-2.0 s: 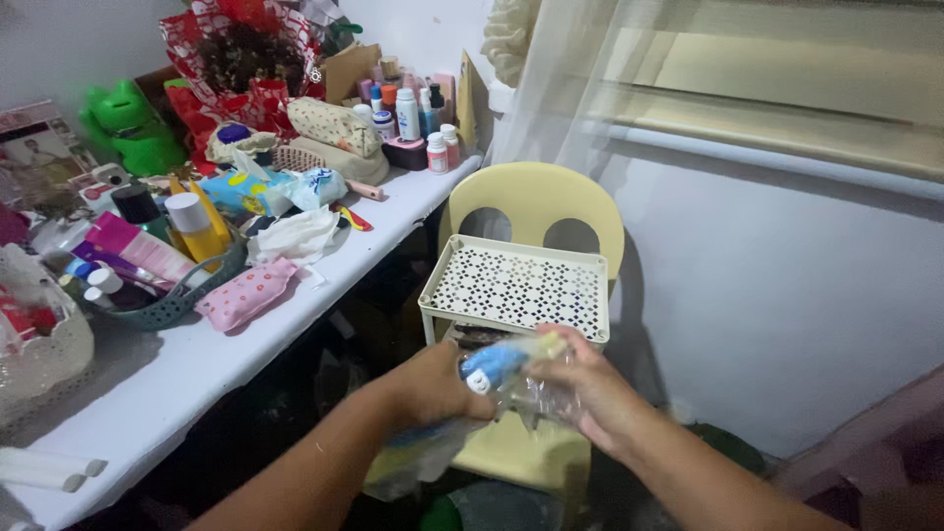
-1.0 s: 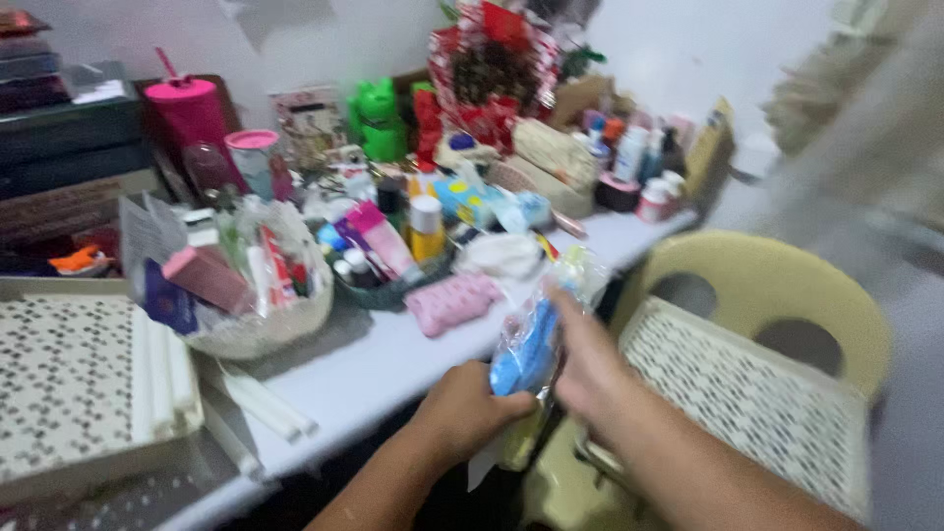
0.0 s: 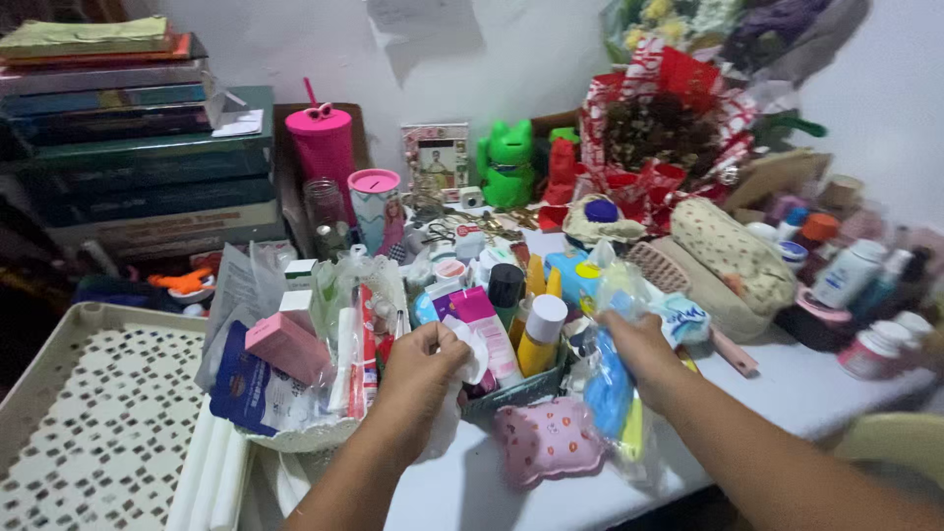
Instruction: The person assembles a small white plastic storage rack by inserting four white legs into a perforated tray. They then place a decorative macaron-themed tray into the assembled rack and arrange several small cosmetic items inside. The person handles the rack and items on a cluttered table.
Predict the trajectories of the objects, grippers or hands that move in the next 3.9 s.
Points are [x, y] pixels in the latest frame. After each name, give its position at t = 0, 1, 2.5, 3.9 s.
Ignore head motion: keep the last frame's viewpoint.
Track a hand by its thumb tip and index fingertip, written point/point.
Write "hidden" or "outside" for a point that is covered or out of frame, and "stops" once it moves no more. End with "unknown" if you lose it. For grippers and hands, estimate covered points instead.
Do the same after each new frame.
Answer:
plastic-wrapped blue and yellow items: [614, 381] [596, 342] stops
white wipe: [465, 357] [285, 365] [513, 275] [325, 338]
packaged red and white toothbrushes: [357, 347] [365, 343] [591, 279] [573, 302]
left hand: [468, 352]/[457, 362] [277, 358]/[267, 349] [505, 268]/[500, 261] [308, 323]/[319, 327]
right hand: [600, 315]/[632, 320] [356, 375]/[354, 348] [593, 344]/[596, 311] [359, 328]/[368, 317]

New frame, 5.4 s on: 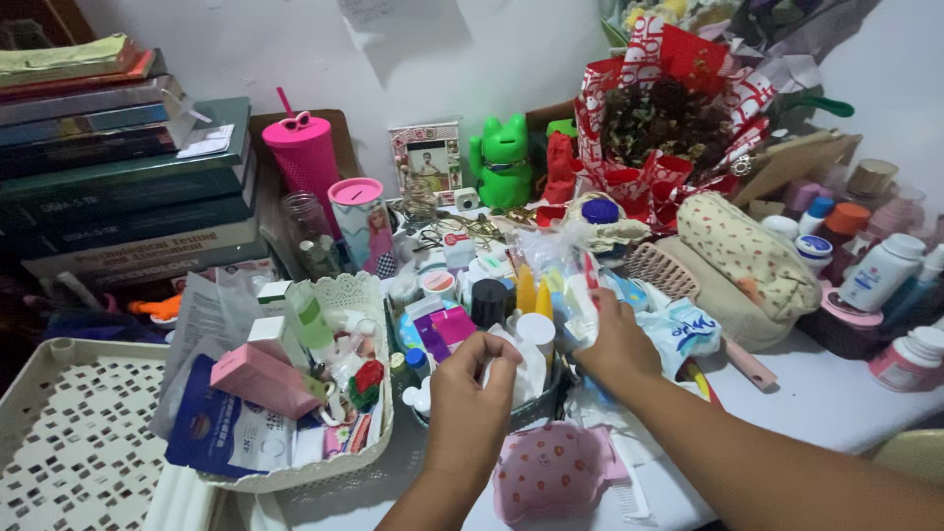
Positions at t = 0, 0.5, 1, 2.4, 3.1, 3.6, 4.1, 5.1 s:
plastic-wrapped blue and yellow items: [578, 332] [551, 237] [471, 274] [448, 278] stops
white wipe: [519, 366] [436, 299] [372, 294] [264, 371] [277, 398] [267, 441] [107, 477] [247, 449]
packaged red and white toothbrushes: [588, 288] [561, 168] [415, 253] [385, 254] stops
blue sachets and pink box bundle: [248, 406] [248, 406] [248, 406] [246, 383] [257, 390] [236, 408] [46, 473] outside
clear plastic pouch with white box: [221, 310] [221, 310] [221, 310] [221, 310] [221, 310] [221, 310] [221, 310] [208, 348]
left hand: [506, 362]/[512, 368] [422, 306]/[432, 306] [358, 289]/[366, 296] [207, 432]/[174, 396] [179, 406]/[210, 371] [166, 415]/[196, 343] outside [176, 455]/[182, 377]
right hand: [576, 354]/[596, 294] [556, 237]/[588, 181] [479, 280]/[461, 244] [246, 394]/[280, 334] [230, 374]/[251, 335] [190, 382]/[237, 333] [15, 419]/[66, 372] [239, 379]/[230, 350]

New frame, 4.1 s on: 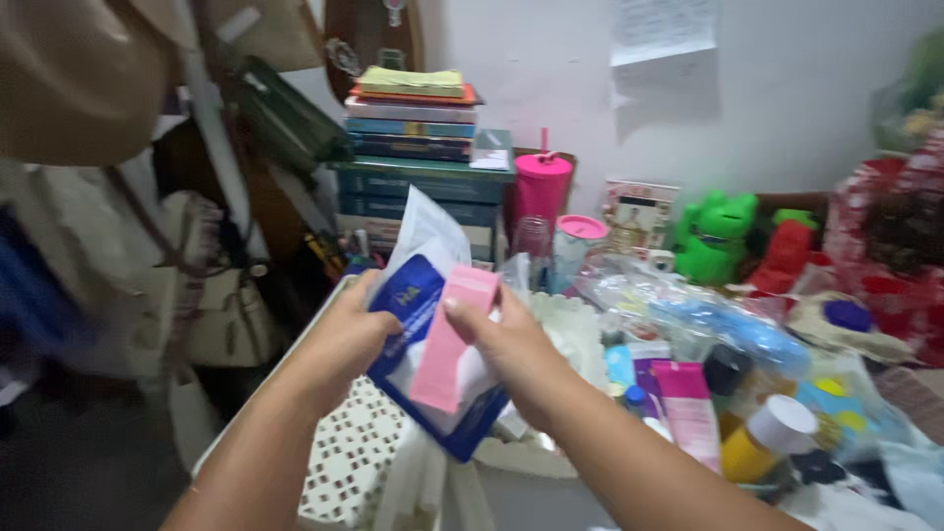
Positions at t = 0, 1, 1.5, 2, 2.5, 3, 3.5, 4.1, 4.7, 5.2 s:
white wipe: [475, 369] [506, 396] [547, 398] [489, 349] [412, 399] [505, 437] [421, 386] [549, 380] [524, 389] [498, 398]
blue sachets and pink box bundle: [440, 351] [389, 413] stops
clear plastic pouch with white box: [513, 280] [489, 308] [397, 282] [358, 342] [372, 336] [387, 382] [378, 367] [366, 346] stops
white flower sprig: hidden [450, 397] [450, 397] [450, 397] [455, 402] [459, 407] [379, 329] [333, 305] [329, 313] [329, 313]
left hand: [401, 326]/[407, 285] [469, 378]/[476, 324] [358, 273]/[370, 267] [332, 365]/[325, 354] [379, 335]/[368, 288] [401, 359]/[394, 318] [412, 319]/[425, 337] [386, 345]/[364, 298] [433, 330]/[432, 324] [429, 322]/[438, 330]
right hand: [454, 308]/[456, 290] [514, 339]/[505, 316] [521, 361]/[529, 353] [475, 362]/[487, 343] [413, 363]/[392, 349] [469, 430]/[471, 420] [396, 340]/[385, 322] [518, 450]/[545, 393] [515, 446]/[518, 447] [474, 354]/[471, 349]

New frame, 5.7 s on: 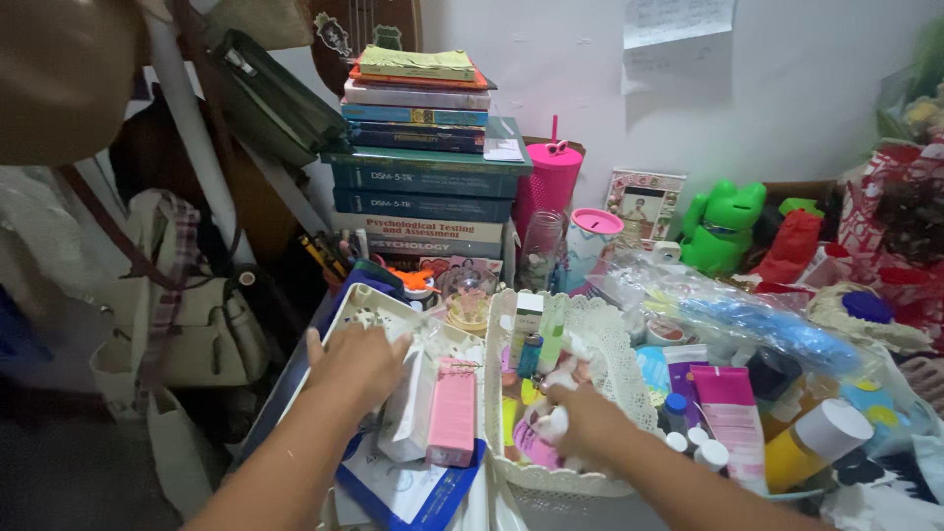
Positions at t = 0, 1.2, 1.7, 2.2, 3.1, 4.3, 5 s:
white wipe: [556, 410] [560, 342] [623, 352] [569, 429] [625, 403] [573, 421] [427, 387]
red crochet rose and small accessories bunch: hidden [500, 399] [559, 437] [555, 440] [606, 375] [553, 374] [374, 366]
left hand: [404, 348]/[378, 345] [505, 359]/[509, 370] [513, 349]/[512, 358] [510, 298]/[511, 306] [548, 433]/[528, 375] [544, 363]/[546, 351] [385, 372]/[358, 351]
right hand: [555, 450]/[545, 393] [553, 336]/[554, 327] [614, 343]/[604, 338] [567, 465]/[557, 421] [607, 389]/[614, 366] [558, 393]/[561, 370] [417, 363]/[409, 326]

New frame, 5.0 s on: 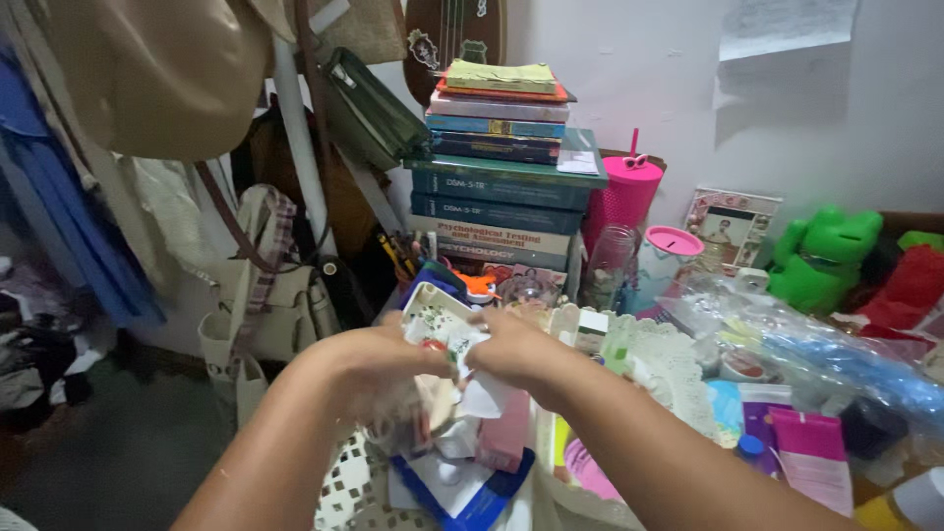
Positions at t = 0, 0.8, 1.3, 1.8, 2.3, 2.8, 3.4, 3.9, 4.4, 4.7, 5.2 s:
white wipe: [484, 386] [636, 359] [626, 425] [620, 407] [587, 323] [464, 436] [461, 501] [469, 503] [535, 442] [568, 411] [544, 382]
green and white cosmetic boxes bunch: [608, 339] [608, 339] [608, 313] [603, 319] [539, 266] [385, 381] [386, 443] [403, 447] [380, 443] stops
left hand: [447, 366]/[424, 344] [596, 359]/[564, 293] [616, 365]/[599, 298] [610, 354]/[577, 291] [544, 267]/[486, 245] [409, 372]/[336, 330] [425, 451]/[312, 380] [411, 420]/[356, 357] [546, 424]/[523, 371] [549, 385]/[572, 371] [523, 361]/[536, 357]
right hand: [477, 363]/[471, 327] [625, 385]/[647, 349] [610, 411]/[626, 337] [602, 401]/[640, 368] [559, 310]/[583, 269] [432, 444]/[449, 363] [440, 525]/[474, 400] [453, 522]/[457, 413] [521, 429]/[528, 366] [546, 436]/[568, 339] [604, 447]/[595, 373]

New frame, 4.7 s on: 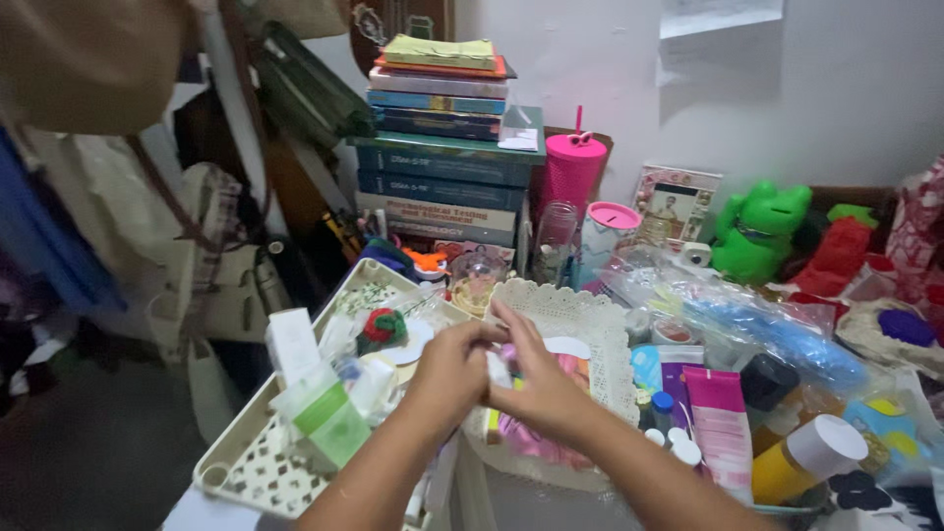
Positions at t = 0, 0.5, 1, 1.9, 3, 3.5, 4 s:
white wipe: [497, 372] [480, 347] [477, 357] [475, 403] [471, 373] [474, 384] [476, 401]
white spatula and small blue tube: [536, 367] [536, 366] [526, 394] [488, 301] [383, 304] stops
left hand: [479, 349]/[503, 335] [460, 328]/[473, 324] [456, 331]/[469, 327] [464, 365]/[471, 365] [448, 350]/[463, 342] [453, 366]/[467, 365] [476, 362]/[472, 368]
right hand: [473, 395]/[499, 304] [544, 408]/[539, 341] [534, 409]/[540, 396] [487, 285]/[492, 304] [553, 448]/[557, 435] [525, 386]/[534, 390] [509, 322]/[510, 333]

